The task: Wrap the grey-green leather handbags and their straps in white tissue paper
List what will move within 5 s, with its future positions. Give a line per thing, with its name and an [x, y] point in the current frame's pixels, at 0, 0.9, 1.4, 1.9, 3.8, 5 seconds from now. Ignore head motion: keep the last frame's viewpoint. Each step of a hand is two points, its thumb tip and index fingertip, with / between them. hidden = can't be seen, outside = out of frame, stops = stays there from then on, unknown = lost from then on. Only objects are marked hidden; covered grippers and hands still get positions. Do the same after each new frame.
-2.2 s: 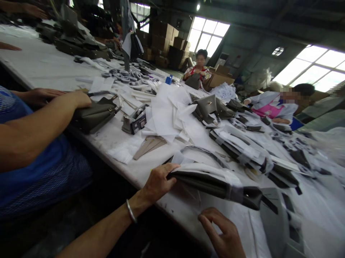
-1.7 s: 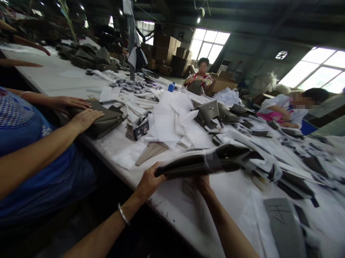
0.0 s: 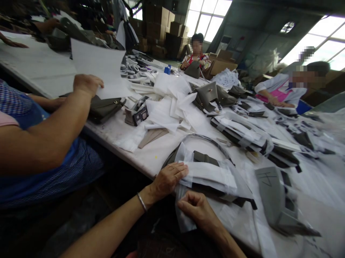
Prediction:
grey-green handbag with strap and tissue wrap: [206, 174] [205, 173] [206, 174] [188, 153] [205, 170] [208, 174]
narrow white tissue strip: [184, 209] [185, 193] [181, 186] hidden [181, 180] [184, 180]
pile of white tissue sheets: [168, 106] [168, 106] [168, 106] [169, 103] [170, 96] [170, 96]
left hand: [180, 176]/[190, 172] [178, 185]/[188, 178] [181, 180]/[188, 176] [156, 149]/[159, 150] [180, 180]/[186, 174] [183, 175]/[189, 176]
right hand: [178, 202]/[186, 210] [189, 192]/[184, 194] [212, 149]/[210, 153] [173, 134]/[170, 128] [309, 179]/[301, 174] [275, 163]/[270, 157]

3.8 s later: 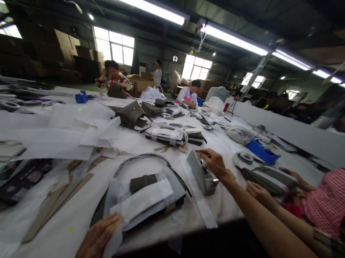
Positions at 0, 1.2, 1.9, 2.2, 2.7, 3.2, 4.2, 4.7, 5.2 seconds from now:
grey-green handbag with strap and tissue wrap: [143, 197] [143, 201] [135, 206] [141, 201] [146, 200] [146, 200] [143, 200] [144, 199] [142, 205]
narrow white tissue strip: [114, 238] [115, 236] [115, 232] [121, 218] [126, 217] [125, 215] [118, 215] [121, 213] [119, 217]
left hand: [111, 240]/[122, 221] [112, 230]/[123, 223] [123, 245]/[122, 228] [123, 224]/[120, 229] [119, 219]/[123, 217] [131, 230]/[130, 214] stops
right hand: [202, 153]/[200, 151] [181, 156]/[180, 152] [124, 238]/[116, 247] [124, 209]/[125, 214] [125, 203]/[128, 206] [122, 204]/[126, 205] [208, 171]/[210, 175] [221, 186]/[223, 188] [191, 193]/[194, 190]

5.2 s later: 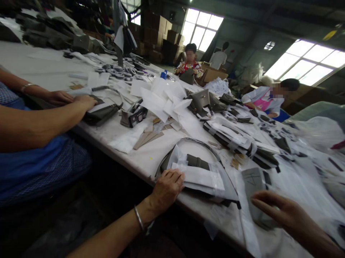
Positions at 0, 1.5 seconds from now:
left hand: [182, 184]/[186, 176] [178, 188]/[182, 187]
right hand: [252, 204]/[254, 204] [177, 167]/[180, 158]

